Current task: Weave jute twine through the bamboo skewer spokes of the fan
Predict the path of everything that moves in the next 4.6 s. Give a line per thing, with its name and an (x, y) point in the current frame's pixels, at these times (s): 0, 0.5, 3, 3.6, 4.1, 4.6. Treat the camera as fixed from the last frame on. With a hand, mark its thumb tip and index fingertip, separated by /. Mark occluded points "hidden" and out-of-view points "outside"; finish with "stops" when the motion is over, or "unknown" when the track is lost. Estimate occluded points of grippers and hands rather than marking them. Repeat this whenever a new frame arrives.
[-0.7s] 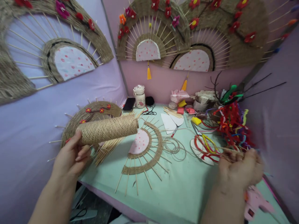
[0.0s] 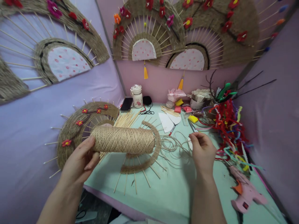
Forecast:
jute twine spool: (123, 140) (130, 142) (154, 183) (145, 160) (118, 140) (119, 131)
left hand: (96, 138)/(98, 143) (103, 139)/(105, 143) (121, 152)/(126, 159) (117, 144)/(115, 152) (89, 131)/(89, 137) (88, 130)/(88, 140)
right hand: (191, 134)/(191, 135) (188, 135)/(185, 134) (149, 158)/(146, 141) (182, 146)/(182, 157) (231, 145)/(237, 152) unknown

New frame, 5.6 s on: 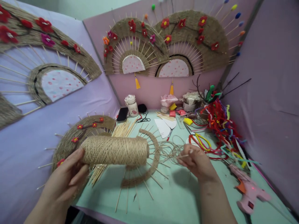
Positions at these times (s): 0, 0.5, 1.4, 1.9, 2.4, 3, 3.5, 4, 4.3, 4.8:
jute twine spool: (115, 151) (111, 149) (143, 156) (123, 147) (121, 148) (151, 195) (112, 146) (110, 141) (108, 138) (134, 151)
loose length of jute twine: (172, 152) (176, 152) (183, 155) (175, 156) (173, 155) (175, 152) (170, 162) (174, 159) (174, 160) (180, 153)
left hand: (85, 148)/(86, 157) (81, 148)/(83, 155) (102, 147)/(102, 162) (96, 145)/(95, 153) (92, 146)/(92, 155) (111, 168)/(114, 174) (84, 151)/(90, 158) unknown
right hand: (188, 148)/(189, 159) (234, 139)/(229, 152) (160, 179)/(163, 179) (207, 141)/(211, 149) (199, 137)/(198, 138) (165, 163)/(148, 172) (196, 139)/(200, 153) (239, 145)/(238, 152) (208, 137)/(208, 130) (153, 174)/(147, 157)

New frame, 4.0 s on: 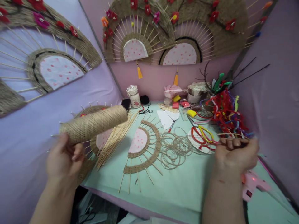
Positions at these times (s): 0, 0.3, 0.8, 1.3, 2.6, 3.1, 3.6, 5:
jute twine spool: (111, 130) (110, 126) (135, 140) hidden hidden (149, 171) (159, 175) (108, 138)
loose length of jute twine: (175, 149) (174, 149) (181, 143) (179, 143) (174, 150) (171, 145) (173, 148) (176, 152)
right hand: (244, 136)/(242, 144) (211, 127)/(212, 121) (153, 161)/(148, 146) (160, 155)/(154, 133) (205, 128)/(206, 128) (183, 130)/(179, 125) (187, 131)/(184, 130) (231, 135)/(243, 142)

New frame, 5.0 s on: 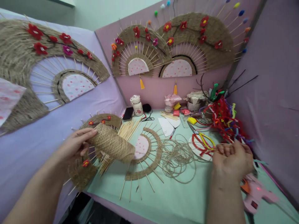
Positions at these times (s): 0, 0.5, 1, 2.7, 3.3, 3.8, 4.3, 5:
jute twine spool: (112, 143) (143, 104) (154, 102) stops
partly woven skewer fan: (145, 154) (145, 154) (145, 154) (147, 156) (128, 141) (143, 142) stops
loose length of jute twine: (178, 159) (177, 157) (178, 155) (184, 153) (172, 158) (162, 153) (166, 155) (169, 156)
left hand: (97, 133)/(96, 133) (137, 94)/(136, 98) (156, 93)/(154, 94) unknown
right hand: (228, 141)/(239, 148) (226, 139)/(236, 143) (223, 137)/(231, 140) (161, 152)/(163, 140) (170, 138)/(172, 131) (150, 120)/(149, 120) (154, 121)/(155, 124) (156, 122)/(158, 123)

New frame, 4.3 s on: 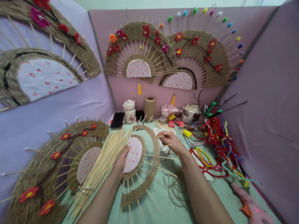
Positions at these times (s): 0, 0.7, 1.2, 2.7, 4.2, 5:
partly woven skewer fan: (139, 162) (141, 163) (141, 164) (149, 174) (149, 185) (151, 185)
loose length of jute twine: (177, 184) (179, 183) (180, 182) (181, 182) (182, 182) (182, 179)
left hand: (132, 147)/(132, 144) (132, 147)/(131, 144) (134, 149)/(134, 145) (138, 156)/(140, 152) (148, 135)/(144, 121) (152, 137)/(153, 132)
right hand: (158, 137)/(158, 139) (160, 137)/(160, 138) (165, 138)/(165, 138) (159, 135)/(161, 137) (164, 136)/(164, 136) (168, 131)/(168, 129)

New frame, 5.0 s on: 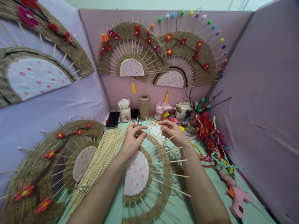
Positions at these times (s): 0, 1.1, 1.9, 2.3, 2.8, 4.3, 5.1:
partly woven skewer fan: (146, 177) (144, 177) (144, 183) (144, 182) (146, 181) stops
loose length of jute twine: (174, 169) (177, 171) (175, 172) (164, 174) (163, 168) (178, 173) (167, 172)
left hand: (146, 132)/(147, 129) (145, 133)/(147, 130) (147, 135)/(149, 133) (146, 134)/(148, 129) (147, 134)/(150, 129) (143, 131)/(147, 127) (146, 134)/(149, 135)
right hand: (161, 127)/(161, 125) (157, 124)/(155, 118) (153, 115)/(149, 116) (156, 123)/(152, 123) (145, 130)/(146, 132) (152, 120)/(151, 118) (144, 130)/(146, 131)

